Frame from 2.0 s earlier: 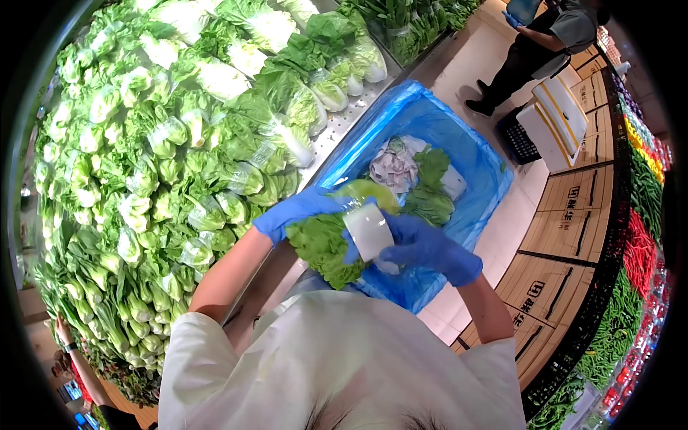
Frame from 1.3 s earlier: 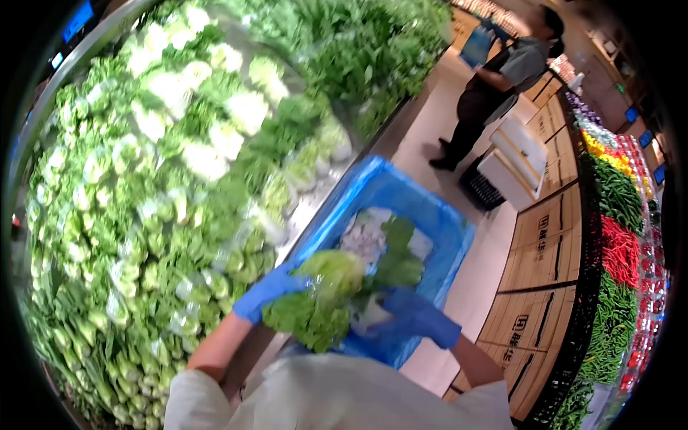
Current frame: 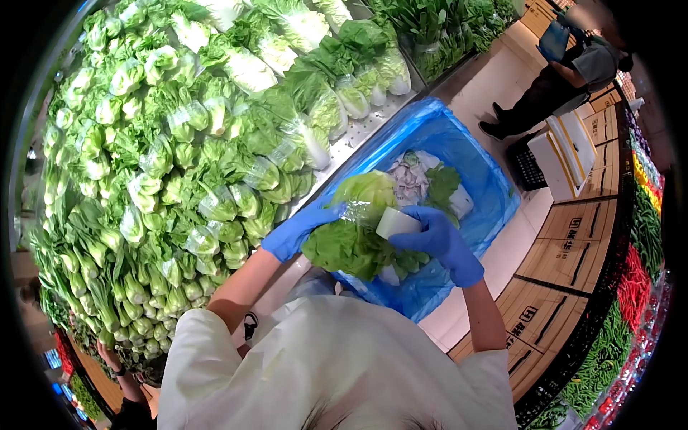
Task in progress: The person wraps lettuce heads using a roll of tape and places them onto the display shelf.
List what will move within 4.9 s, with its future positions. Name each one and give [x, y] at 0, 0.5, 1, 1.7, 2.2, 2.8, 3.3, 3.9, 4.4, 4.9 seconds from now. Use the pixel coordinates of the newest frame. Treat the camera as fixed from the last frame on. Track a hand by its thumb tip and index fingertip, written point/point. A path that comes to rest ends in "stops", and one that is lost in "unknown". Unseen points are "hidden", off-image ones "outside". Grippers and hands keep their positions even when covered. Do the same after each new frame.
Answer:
roll of clear tape: [398, 225] [404, 222] [400, 216] [417, 235] [433, 192] [405, 182] [400, 183] [360, 181] [228, 126] [211, 142]
taped lettuce bundle: [355, 224] [356, 221] [347, 226] [343, 255] [371, 215] [367, 209] [357, 217] [181, 141] [123, 145] [176, 129]
left hand: [346, 211]/[358, 191] [341, 198]/[361, 181] [334, 210]/[350, 203] [323, 215]/[355, 212] [327, 199]/[361, 172] [343, 179]/[365, 171] [325, 190]/[358, 182] [145, 152]/[162, 143] [119, 140]/[132, 122] [166, 135]/[177, 123]
right hand: [393, 242]/[392, 226] [397, 238]/[397, 219] [394, 222]/[397, 206] [412, 246]/[419, 220] [442, 183]/[434, 175] [405, 181]/[399, 178] [394, 165]/[384, 167] [366, 152]/[357, 162] [223, 96]/[223, 115] [188, 128]/[196, 115]

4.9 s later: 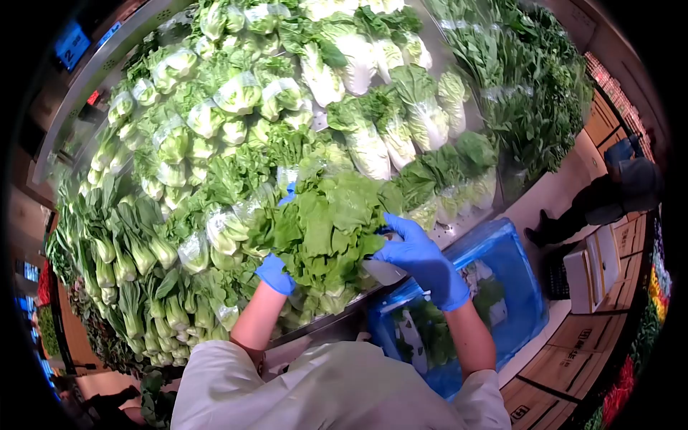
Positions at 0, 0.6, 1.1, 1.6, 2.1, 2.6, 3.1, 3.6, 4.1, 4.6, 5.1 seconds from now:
roll of clear tape: [384, 269] [435, 309] [390, 296] [441, 321] [444, 334] [447, 340] [453, 367] [457, 359] [447, 380] [450, 379] [453, 377]
taped lettuce bundle: [328, 220] [291, 191] [151, 179] [236, 220] [324, 159] [339, 148] [351, 154] [351, 154] hidden hidden hidden
loose lettuce leaf: hidden [425, 282] [377, 271] [438, 296] [444, 308] [449, 313] hidden hidden hidden hidden hidden
left hand: [302, 211]/[309, 195] [270, 194]/[256, 172] [169, 191]/[119, 167] [230, 236]/[237, 219] [344, 176]/[369, 171] [351, 175]/[372, 164] [393, 229]/[405, 217] [402, 321]/[410, 320] [478, 337]/[483, 329] [488, 338]/[493, 334] [477, 325]/[491, 318]
right hand: [365, 246]/[362, 223] [430, 292]/[426, 282] [383, 276]/[382, 274] [441, 308]/[434, 297] [448, 318]/[442, 309] [452, 324]/[448, 316] [460, 362]/[461, 357] [464, 350]/[458, 345] [455, 372]/[451, 369] [458, 373]/[453, 369] [459, 373]/[456, 366]

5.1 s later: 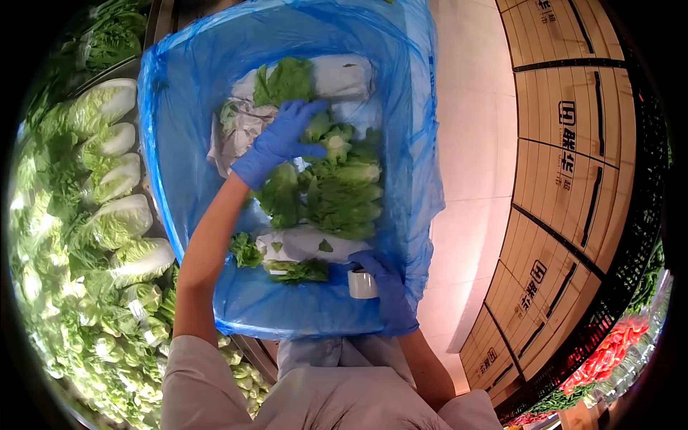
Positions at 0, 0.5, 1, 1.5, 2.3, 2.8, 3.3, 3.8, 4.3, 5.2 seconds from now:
roll of clear tape: [363, 284] [357, 284] [355, 285] [358, 285] [342, 291] [344, 313] [367, 319] [362, 316] [365, 318] [368, 328]
green lettuce head: [326, 138] [293, 136] [261, 192] [305, 193] [276, 251] [326, 271] [352, 275] [349, 273] [349, 275] [355, 283]
green lettuce head: [349, 174] [349, 174] [349, 174] [349, 174] [349, 174] [349, 174] [353, 172] [354, 164] [287, 147] [292, 178]
left hand: [321, 150]/[328, 112] [296, 159]/[299, 121] [243, 199]/[246, 157] [306, 202]/[302, 161] [248, 221]/[274, 215] [304, 190]/[304, 172] [372, 196]/[373, 153] [363, 182]/[363, 149] [303, 163]/[288, 130] [371, 197]/[374, 169]
right hand: [370, 263]/[353, 259] [365, 267]/[347, 262] [360, 273]/[347, 265] [359, 268]/[349, 268] [328, 272]/[335, 233] [329, 299]/[344, 262] [358, 303]/[374, 267] [354, 297]/[369, 262] [355, 301]/[371, 263] [359, 310]/[376, 274]

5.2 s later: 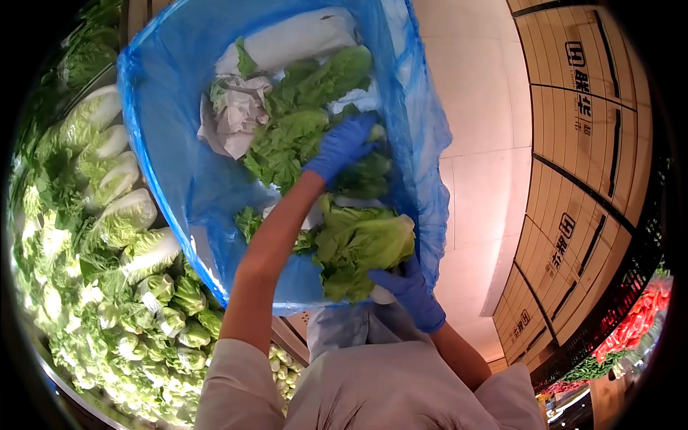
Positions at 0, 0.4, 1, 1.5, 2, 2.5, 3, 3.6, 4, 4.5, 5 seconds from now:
roll of clear tape: [383, 293] [379, 287] [370, 311] [356, 344] [382, 374] [331, 380] [315, 401] outside [152, 428] [130, 399] outside
green lettuce head: [365, 244] [362, 239] [343, 236] [295, 288] [289, 313] [239, 305] [207, 396] [184, 364] [194, 394] outside outside
green lettuce head: [358, 145] [245, 169] [283, 274] [167, 312] [167, 317] outside [197, 427] [170, 385] [182, 412] outside outside
left hand: [376, 149]/[375, 120] [258, 175]/[233, 143] [307, 311]/[260, 241] [153, 311]/[176, 245] [153, 324]/[167, 272] [233, 408]/[131, 359] [169, 424]/[98, 351] [173, 383]/[165, 339] [162, 388]/[158, 359] outside/[150, 429] outside
right hand: [370, 273]/[387, 232] [364, 269]/[388, 220] [336, 279]/[358, 206] [305, 318]/[317, 229] [325, 367]/[336, 257] [259, 365]/[244, 269] [242, 408]/[231, 315] outside/[168, 389] outside/[119, 401] [138, 417]/[129, 403] outside/[119, 428]

